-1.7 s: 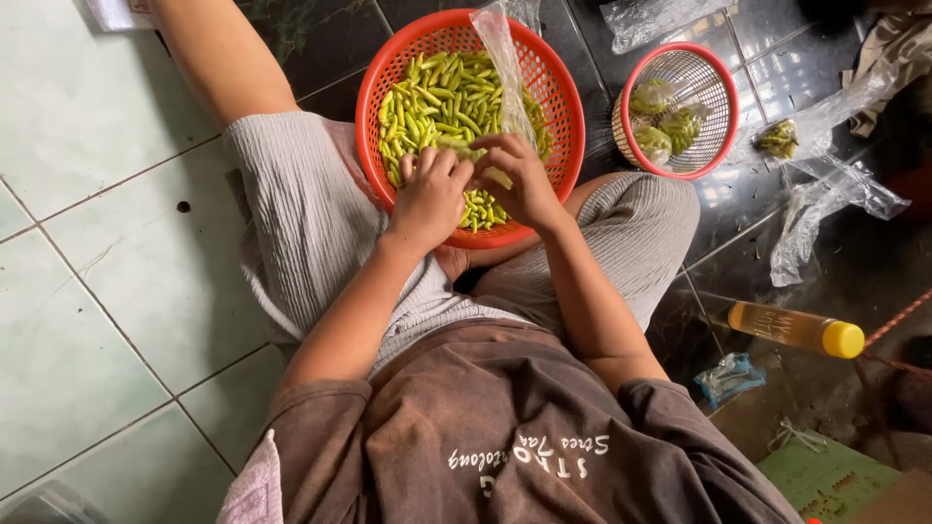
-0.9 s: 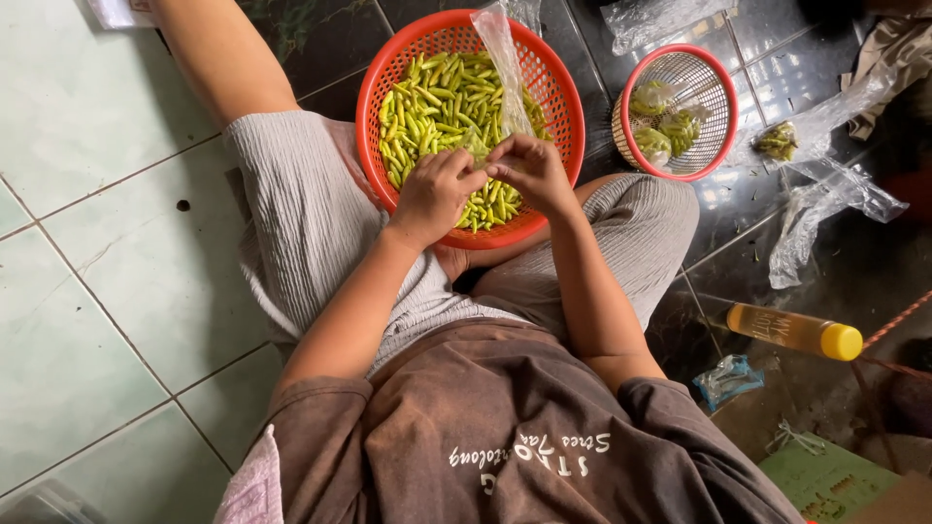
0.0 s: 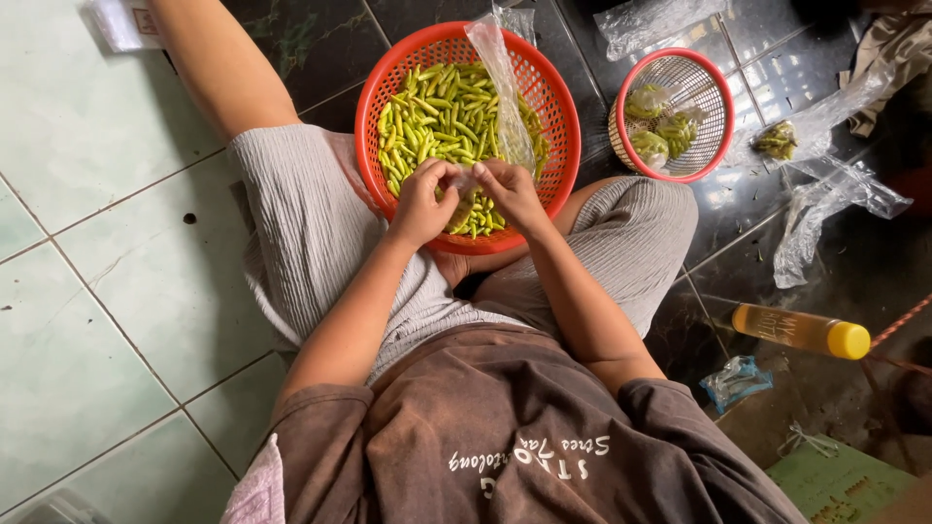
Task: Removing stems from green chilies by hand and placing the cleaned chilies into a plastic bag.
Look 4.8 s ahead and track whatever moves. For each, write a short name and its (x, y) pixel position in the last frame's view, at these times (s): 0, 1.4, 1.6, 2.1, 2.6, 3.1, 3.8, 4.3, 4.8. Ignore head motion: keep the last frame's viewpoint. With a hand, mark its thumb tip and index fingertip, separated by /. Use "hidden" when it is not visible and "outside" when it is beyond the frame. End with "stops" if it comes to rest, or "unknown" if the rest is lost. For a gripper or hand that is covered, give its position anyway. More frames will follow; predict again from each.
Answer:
small plastic bag of green chilies: (462, 195) (482, 199) (535, 152) (648, 107) (648, 107) (648, 107) (648, 107) hidden hidden
long clear plastic bag: (504, 90) (504, 90) (504, 90) (504, 90) (401, 132) (453, 145) (471, 111) (489, 111) (513, 113)
left hand: (455, 189)/(461, 182) (477, 180)/(471, 179) (469, 179)/(465, 175) (464, 177)/(461, 174) (449, 142)/(438, 138) (381, 136)/(386, 130) (481, 181)/(470, 176) (457, 168)/(454, 162) (470, 182)/(465, 167)
right hand: (475, 169)/(468, 180) (487, 179)/(479, 186) (559, 137)/(562, 138) (589, 122)/(609, 111) (460, 208)/(446, 179) (527, 155)/(528, 142) (473, 184)/(475, 182) (485, 165)/(487, 161) (479, 169)/(492, 168)

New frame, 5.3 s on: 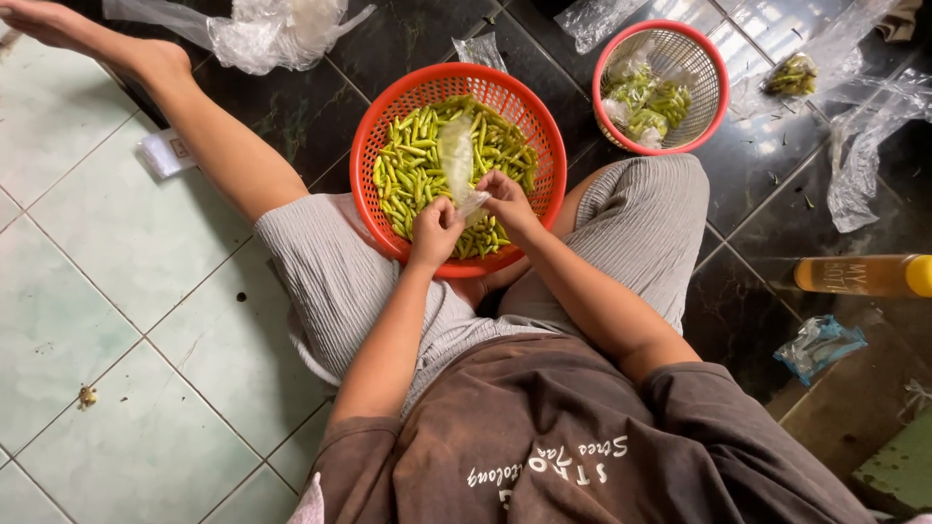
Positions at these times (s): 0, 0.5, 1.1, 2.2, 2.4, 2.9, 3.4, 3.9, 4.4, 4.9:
long clear plastic bag: (459, 163) (444, 186) (447, 196) (481, 205) (474, 208) (444, 186) (452, 191) (444, 192) stops
left hand: (462, 217)/(452, 226) (473, 212)/(458, 223) (443, 203)/(429, 209) (481, 242)/(479, 237) (465, 227)/(471, 229) (453, 210)/(452, 203) (459, 211)/(459, 212) (460, 209)/(457, 210) (444, 206)/(449, 186) (447, 206)/(447, 200)
right hand: (472, 198)/(474, 187) (471, 196)/(474, 179) (459, 202)/(468, 193) (494, 207)/(489, 204) (487, 203)/(481, 196) (486, 177)/(492, 155) (486, 159)/(488, 157) (497, 178)/(485, 160) (493, 208)/(487, 199) (490, 224)/(486, 209)

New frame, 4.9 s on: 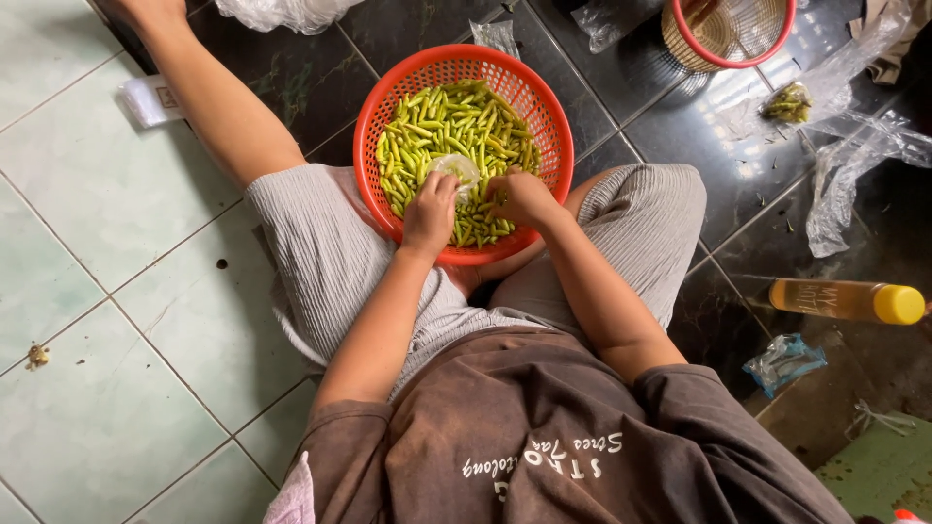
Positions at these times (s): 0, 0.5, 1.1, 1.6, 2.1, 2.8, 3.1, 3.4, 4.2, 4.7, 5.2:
right hand: (494, 213)/(491, 198) (512, 199)/(505, 182) (478, 180)/(471, 170) (475, 184)/(472, 180) (464, 190)/(468, 177) (497, 215)/(494, 183) (512, 194)/(507, 182) (510, 155)/(516, 138) (485, 187)/(477, 146) (479, 199)/(486, 171) (500, 191)/(492, 176)

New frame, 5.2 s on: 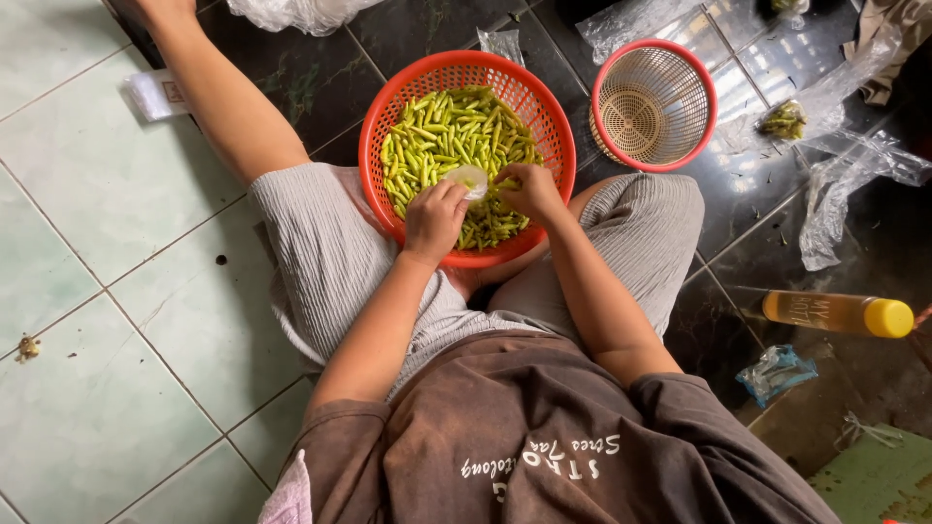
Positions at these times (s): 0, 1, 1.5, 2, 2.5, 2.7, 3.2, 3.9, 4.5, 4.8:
long clear plastic bag: (466, 183) (471, 179) (468, 178) (475, 176) (414, 152) (412, 149) (440, 162) (458, 166) (474, 172) (467, 174)
handful of green chilies: hidden hidden hidden hidden hidden hidden hidden (511, 184) (497, 129) (483, 159)
left hand: (472, 199)/(466, 193) (484, 206)/(488, 206) (484, 202)/(487, 201) (487, 210)/(484, 210) (428, 181)/(430, 170) (430, 171)/(428, 173) (449, 182)/(450, 184) (461, 184)/(460, 184) (475, 194)/(475, 189) (465, 190)/(466, 189)
right hand: (503, 197)/(495, 183) (498, 186)/(487, 164) (481, 184)/(481, 176) (488, 187)/(488, 165) (444, 149)/(452, 109) (441, 175)/(456, 150) (501, 202)/(495, 174) (507, 196)/(503, 182) (502, 146)/(510, 130) (487, 173)/(489, 159)

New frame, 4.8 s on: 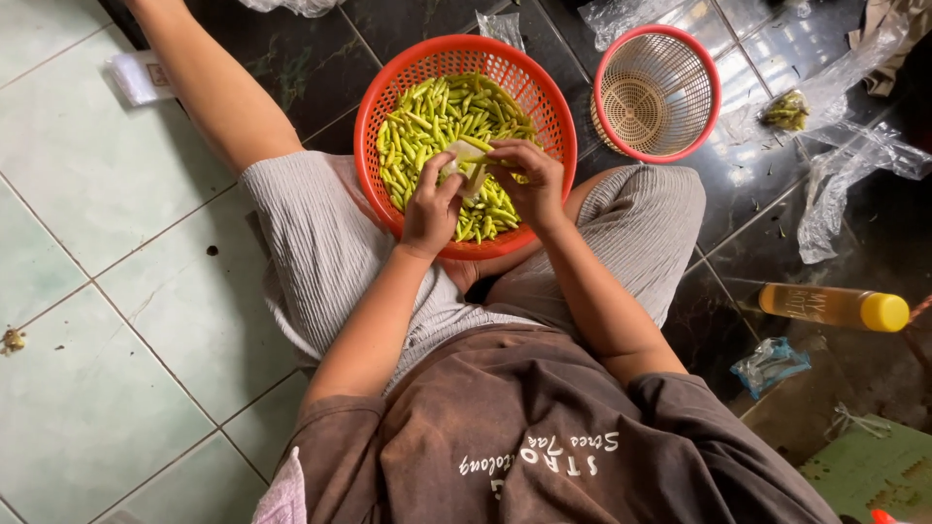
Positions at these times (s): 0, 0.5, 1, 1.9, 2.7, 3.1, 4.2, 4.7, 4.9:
long clear plastic bag: (465, 166) (470, 168) (464, 169) (466, 172) (439, 152) (456, 167) (462, 177) (460, 169) (461, 166)
handful of green chilies: (482, 151) (489, 171) (476, 165) hidden hidden hidden hidden hidden hidden
left hand: (463, 182)/(463, 181) (469, 191)/(470, 186) (478, 196)/(469, 199) (489, 206)/(484, 211) (458, 174)/(454, 176) (464, 187)/(467, 188) (485, 201)/(474, 200) (477, 194)/(471, 192) (475, 191)/(469, 188)
right hand: (485, 165)/(488, 151) (497, 180)/(493, 171) (478, 174)/(478, 154) (483, 180)/(487, 158) (478, 220)/(489, 182) (496, 205)/(495, 183) (462, 159)/(465, 144) (488, 178)/(462, 156) (470, 156)/(468, 137)

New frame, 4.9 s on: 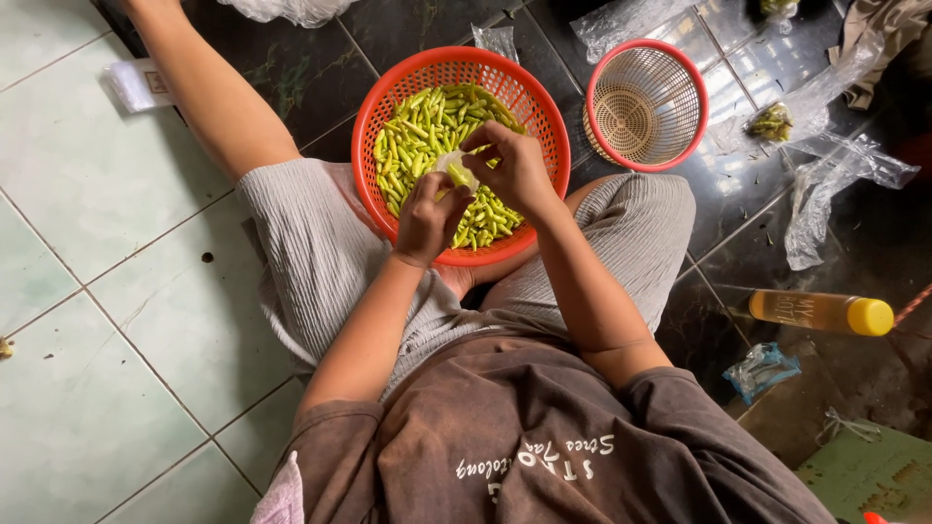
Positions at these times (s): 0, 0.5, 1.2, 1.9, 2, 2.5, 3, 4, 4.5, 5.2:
long clear plastic bag: (457, 172) (451, 152) (435, 161) (438, 172) (442, 169) (437, 175) (457, 164) (486, 263) (475, 239) (488, 201)
left hand: (471, 196)/(465, 194) (458, 171)/(451, 173) (447, 183)/(448, 181) (460, 194)/(464, 191) (462, 193)/(463, 193) (466, 197)/(469, 198) (458, 176)/(449, 179) (493, 271)/(486, 300) (456, 265)/(460, 261) (451, 187)/(472, 198)
right hand: (466, 162)/(464, 143) (475, 150)/(474, 133) (464, 194)/(467, 184) (455, 173)/(450, 161) (459, 174)/(453, 163) (460, 186)/(453, 176) (473, 180)/(477, 180) (611, 117)/(606, 123) (479, 259)/(473, 225) (469, 243)/(467, 238)

